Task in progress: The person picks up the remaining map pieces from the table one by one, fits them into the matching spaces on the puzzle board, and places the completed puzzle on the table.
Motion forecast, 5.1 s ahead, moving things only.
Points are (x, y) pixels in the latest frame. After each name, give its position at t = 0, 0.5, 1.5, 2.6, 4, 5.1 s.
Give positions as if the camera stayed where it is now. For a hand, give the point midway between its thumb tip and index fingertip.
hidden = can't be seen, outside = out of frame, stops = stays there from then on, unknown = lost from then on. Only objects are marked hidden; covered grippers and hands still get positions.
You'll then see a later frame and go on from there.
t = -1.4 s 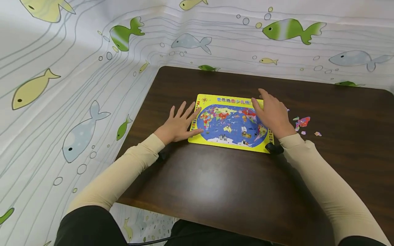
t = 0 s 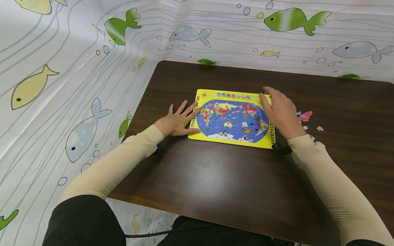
right hand: (261, 91) (264, 91) (325, 102) (315, 109) (310, 113) (312, 116)

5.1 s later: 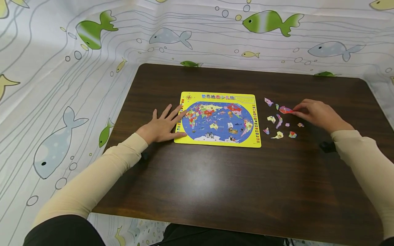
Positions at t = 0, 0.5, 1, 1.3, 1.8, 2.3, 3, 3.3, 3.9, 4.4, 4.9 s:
large red and pink map piece: (286, 110) (286, 107) (246, 108) (234, 107) (233, 109) (233, 108) (235, 110) stops
right hand: (293, 113) (294, 111) (255, 112) (242, 109) (239, 111) (239, 112) (238, 110) (241, 108) (253, 105) (255, 105) (257, 103)

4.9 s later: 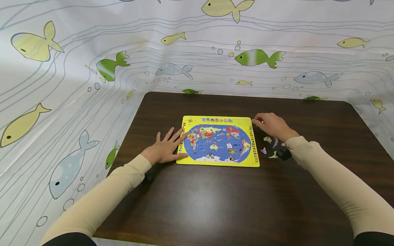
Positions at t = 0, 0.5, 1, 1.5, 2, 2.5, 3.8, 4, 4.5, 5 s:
right hand: (252, 123) (259, 124) (274, 132) (274, 135) (274, 136) (275, 136) (274, 135) stops

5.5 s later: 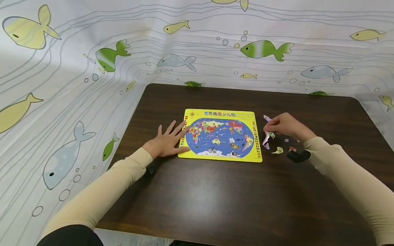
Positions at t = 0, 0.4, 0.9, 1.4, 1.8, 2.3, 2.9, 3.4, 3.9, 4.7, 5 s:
long thin purple map piece: (267, 137) (256, 141) (248, 143) stops
right hand: (264, 131) (253, 134) (246, 135) (244, 138) (244, 139) (243, 139) (244, 142) (243, 144) (244, 142) (251, 136) (266, 130)

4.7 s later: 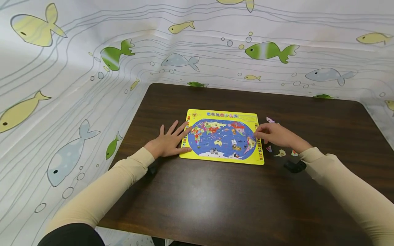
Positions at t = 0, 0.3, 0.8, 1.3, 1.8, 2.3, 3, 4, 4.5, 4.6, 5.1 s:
yellow map piece with a thin tail: (281, 153) (281, 153) (281, 153) (281, 153) (281, 153) (281, 151) (281, 147) (253, 142) stops
right hand: (253, 137) (268, 132) (282, 147) (285, 154) (284, 153) (284, 152) (284, 146) (255, 140) (253, 136) stops

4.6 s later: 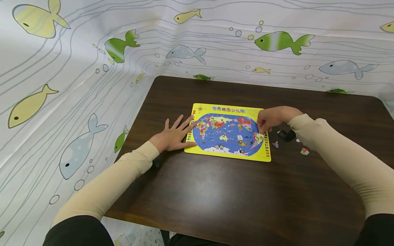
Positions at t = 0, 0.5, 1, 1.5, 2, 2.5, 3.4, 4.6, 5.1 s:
right hand: (259, 134) (259, 135) (257, 136) (258, 138) (266, 123) (295, 116) (300, 139) stops

